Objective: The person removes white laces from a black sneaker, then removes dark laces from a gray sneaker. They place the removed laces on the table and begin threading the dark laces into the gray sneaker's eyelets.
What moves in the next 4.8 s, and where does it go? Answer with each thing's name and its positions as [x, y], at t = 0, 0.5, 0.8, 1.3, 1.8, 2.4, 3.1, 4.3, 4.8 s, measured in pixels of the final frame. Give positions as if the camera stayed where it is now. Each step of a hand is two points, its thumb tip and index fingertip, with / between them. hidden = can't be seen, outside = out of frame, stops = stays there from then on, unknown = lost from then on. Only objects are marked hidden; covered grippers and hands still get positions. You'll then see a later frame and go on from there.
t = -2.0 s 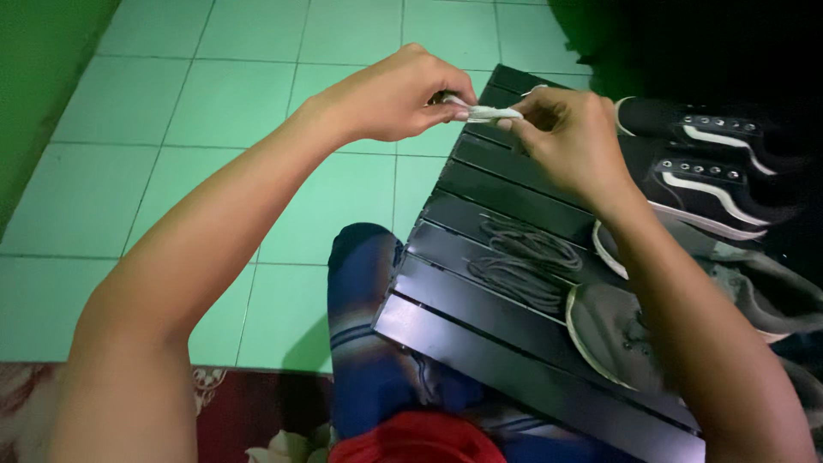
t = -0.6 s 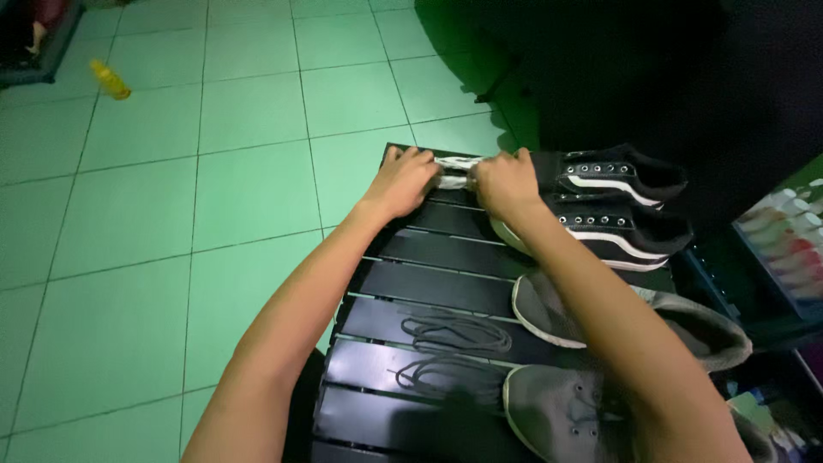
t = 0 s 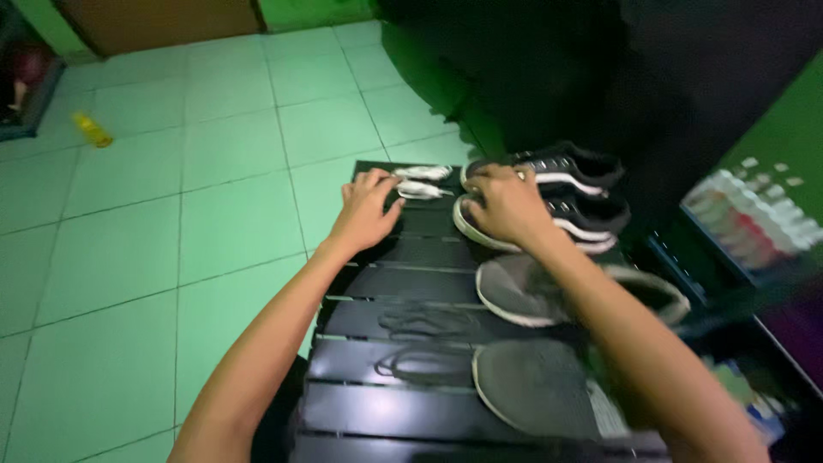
dark gray shoelace: [427, 367] [427, 367] [427, 367] [427, 367] [427, 367] [427, 367] [427, 367] [442, 349] [439, 360]
dark gray shoelace: [430, 322] [430, 322] [430, 322] [430, 322] [430, 322] [430, 322] [430, 322] [445, 329] [441, 342]
gray knit sneaker: [559, 390] [559, 390] [559, 390] [559, 390] [559, 390] [559, 390] [572, 378] [569, 378] [563, 404]
gray knit sneaker: [572, 293] [572, 293] [572, 293] [572, 293] [572, 293] [572, 293] [575, 299] [568, 305] [566, 327]
left hand: [402, 203]/[400, 179] [413, 281]/[411, 257] [411, 275]/[417, 264] [412, 281]/[416, 270] [414, 282]/[417, 270] [414, 283]/[417, 269] [450, 395]/[455, 292] [436, 377]/[446, 331] [431, 388]/[444, 346]
right hand: [467, 205]/[471, 184] [596, 313]/[602, 280] [551, 364]/[564, 331] [529, 362]/[543, 334] [532, 363]/[545, 335] [544, 362]/[551, 333] [629, 368]/[634, 311] [625, 361]/[615, 328] [629, 397]/[618, 363]

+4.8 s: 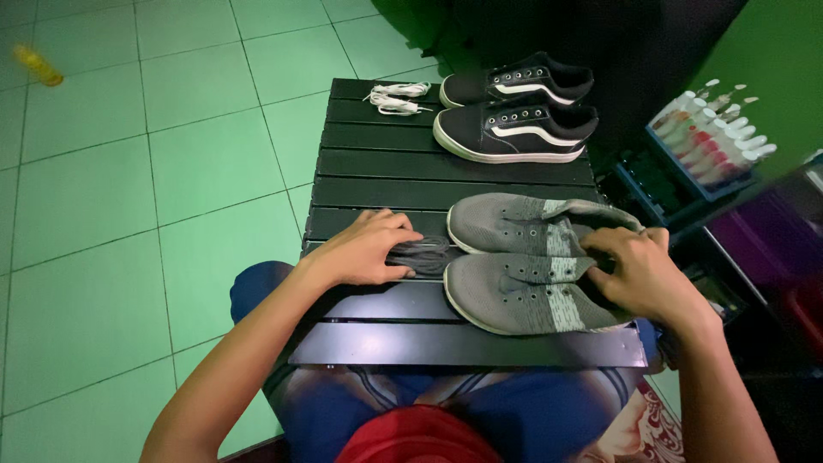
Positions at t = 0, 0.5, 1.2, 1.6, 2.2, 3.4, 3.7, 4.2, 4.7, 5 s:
white shoelace: [396, 105] [396, 105] [396, 105] [396, 105] [391, 104] [589, 150] [587, 151] [552, 167] stops
white shoelace: [404, 90] [404, 90] [404, 90] [404, 90] [391, 99] [588, 148] [586, 148] [551, 163] stops
dark gray shoelace: [419, 262] [417, 275] [401, 284] stops
dark gray shoelace: [422, 248] [419, 261] [405, 265] stops
left hand: [409, 277]/[421, 240] [407, 292]/[419, 254] [405, 217]/[402, 173] [388, 127]/[384, 92] [384, 116]/[384, 99] [575, 158]/[575, 149] [563, 153]/[569, 145] [526, 171]/[539, 162] [504, 180]/[530, 157] [513, 184]/[525, 162]
right hand: [592, 274]/[584, 245] [584, 279]/[580, 251] [541, 195]/[542, 155] [441, 133]/[440, 98] [403, 118]/[404, 97] [612, 163]/[602, 147] [614, 172]/[596, 145] [571, 178]/[562, 157] [576, 178]/[568, 161] [580, 182]/[581, 154]

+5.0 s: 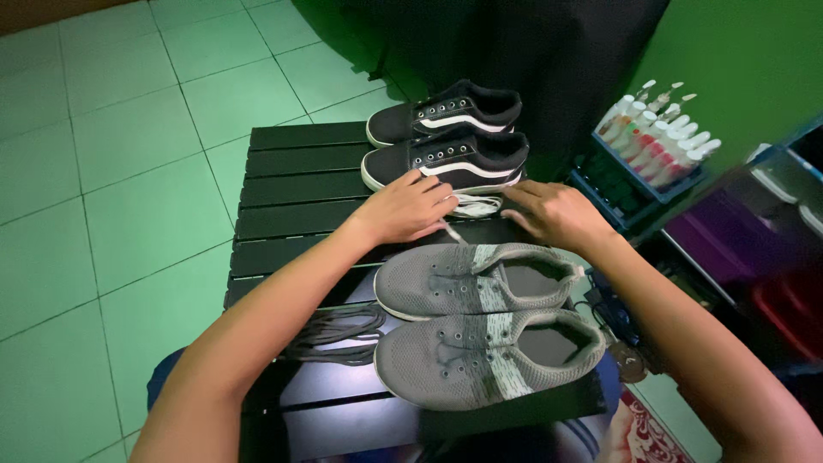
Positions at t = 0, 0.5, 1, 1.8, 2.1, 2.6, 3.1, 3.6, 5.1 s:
white shoelace: [476, 208] [435, 242] stops
white shoelace: [477, 202] [433, 239] stops
dark gray shoelace: [337, 349] [337, 349] [366, 332] [355, 328] [355, 332] [360, 327] [368, 305] [401, 272] [404, 307]
dark gray shoelace: [343, 322] [343, 322] [369, 310] [358, 308] [358, 311] [361, 312] [370, 289] [400, 258] [398, 280]
gray knit sneaker: [487, 359] [487, 359] [487, 359] [487, 359] [487, 359] [480, 350] [469, 341] [454, 317] [441, 333]
gray knit sneaker: [477, 279] [477, 279] [477, 279] [477, 279] [477, 279] [478, 275] [532, 307] [526, 297] [519, 330]
left hand: [440, 229]/[447, 205] [407, 227]/[401, 203] [339, 378]/[342, 306] [320, 369]/[327, 326] [336, 388]/[331, 317] [338, 364]/[337, 331] [348, 327]/[343, 312] [396, 290]/[382, 277] [392, 332]/[368, 286]
right hand: [507, 217]/[503, 189] [534, 205]/[531, 184] [414, 348]/[416, 296] [391, 345]/[397, 308] [480, 342]/[490, 280] [521, 336]/[517, 302] [514, 354]/[538, 348] [493, 321]/[515, 314] [408, 370]/[437, 317]

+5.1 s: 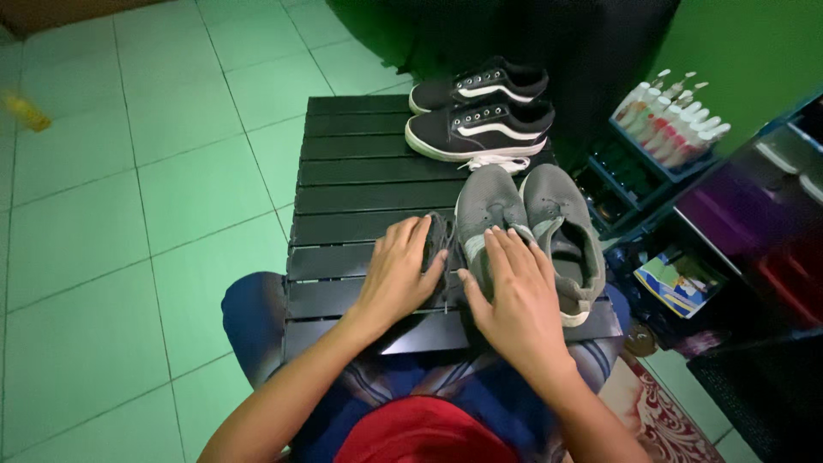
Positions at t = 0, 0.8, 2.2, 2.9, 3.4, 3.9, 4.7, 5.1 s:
dark gray shoelace: [444, 255] [443, 250] [406, 239] [418, 243] [434, 208] [431, 177] [465, 175] [398, 258]
dark gray shoelace: [437, 234] [438, 234] [402, 228] [416, 232] [431, 198] [391, 168] [359, 211] [348, 189]
gray knit sneaker: [494, 242] [494, 242] [541, 275] [534, 276] [543, 268] stops
gray knit sneaker: [561, 238] [561, 238] [556, 214] [522, 215] [509, 207] stops
left hand: [444, 257]/[426, 218] [435, 256]/[435, 236] [400, 245]/[394, 228] [411, 251]/[413, 231] [432, 217]/[437, 191] [382, 193]/[386, 174] [354, 212]/[355, 200] [340, 194]/[343, 180]
right hand: [465, 275]/[491, 231] [476, 261]/[494, 226] [606, 266]/[597, 237] [591, 239]/[573, 223] [513, 214]/[518, 178] [498, 179]/[495, 173] [499, 155]/[495, 147] [411, 241]/[414, 235]

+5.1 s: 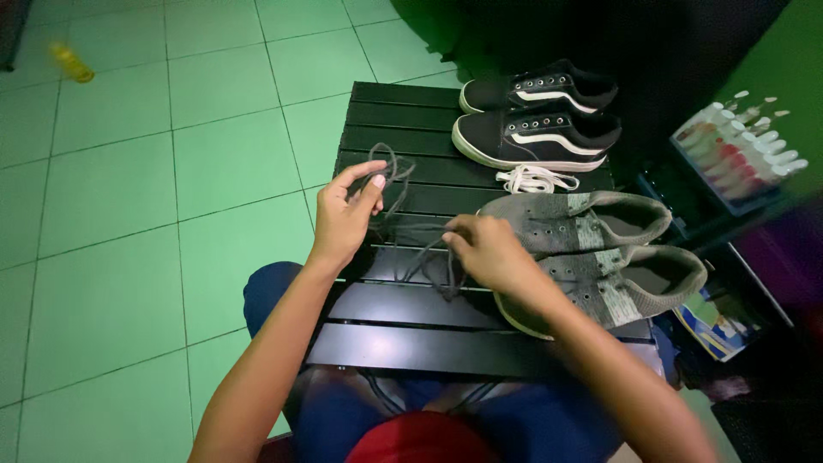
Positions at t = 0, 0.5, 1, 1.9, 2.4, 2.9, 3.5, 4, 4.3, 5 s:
dark gray shoelace: [435, 255] [440, 258] [440, 258] [440, 258] [440, 258] [440, 258] [440, 258] [434, 260] [438, 281] [425, 267]
dark gray shoelace: [390, 176] [436, 178] [424, 182] [459, 166] [453, 168] [436, 169] hidden hidden hidden hidden
gray knit sneaker: [599, 288] [599, 288] [599, 288] [599, 288] [594, 286] [586, 229] [473, 162] [423, 112] [455, 144] [445, 168]
left hand: [382, 181]/[386, 166] [422, 184]/[431, 169] [406, 171]/[415, 161] [443, 144]/[446, 140] [437, 142]/[443, 140] [431, 156]/[435, 153] [439, 167]/[421, 144] [404, 148]/[393, 120] [427, 157]/[422, 140] [429, 160]/[418, 160]
right hand: [448, 238]/[450, 232] [458, 210]/[472, 169] [613, 149]/[573, 167] [666, 234]/[660, 212] [641, 253]/[653, 231] [676, 234]/[681, 240] [502, 208]/[507, 223] [461, 252]/[459, 257] [451, 354]/[431, 353] [450, 280]/[446, 278]

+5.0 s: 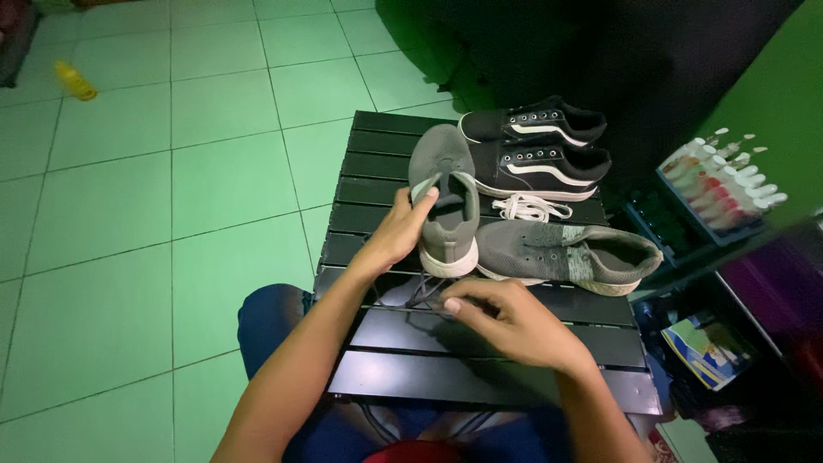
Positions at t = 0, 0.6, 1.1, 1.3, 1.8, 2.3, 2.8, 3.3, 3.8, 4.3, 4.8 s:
dark gray shoelace: [426, 295] [433, 288] [419, 169] [423, 155] [440, 161] [419, 284] [424, 287] [432, 296] stops
gray knit sneaker: [445, 198] [444, 199] [444, 199] [444, 199] [444, 199] [440, 194] [460, 168] [458, 179] [452, 181] [453, 181] [458, 178]
left hand: [429, 190]/[418, 189] [429, 206]/[447, 219] [374, 173]/[367, 177] [387, 162]/[379, 152] [428, 170]/[433, 161] [407, 164]/[405, 161] [430, 158]/[427, 153] [427, 157]/[419, 157] [429, 159]/[420, 160] [437, 153]/[429, 146] [449, 212]/[432, 138]
right hand: [449, 307]/[445, 305] [437, 224]/[432, 227] [474, 178]/[470, 178] [483, 168]/[479, 165] [456, 154]/[459, 147] [470, 180]/[468, 170] [486, 214]/[499, 167] [483, 227]/[495, 180] stops

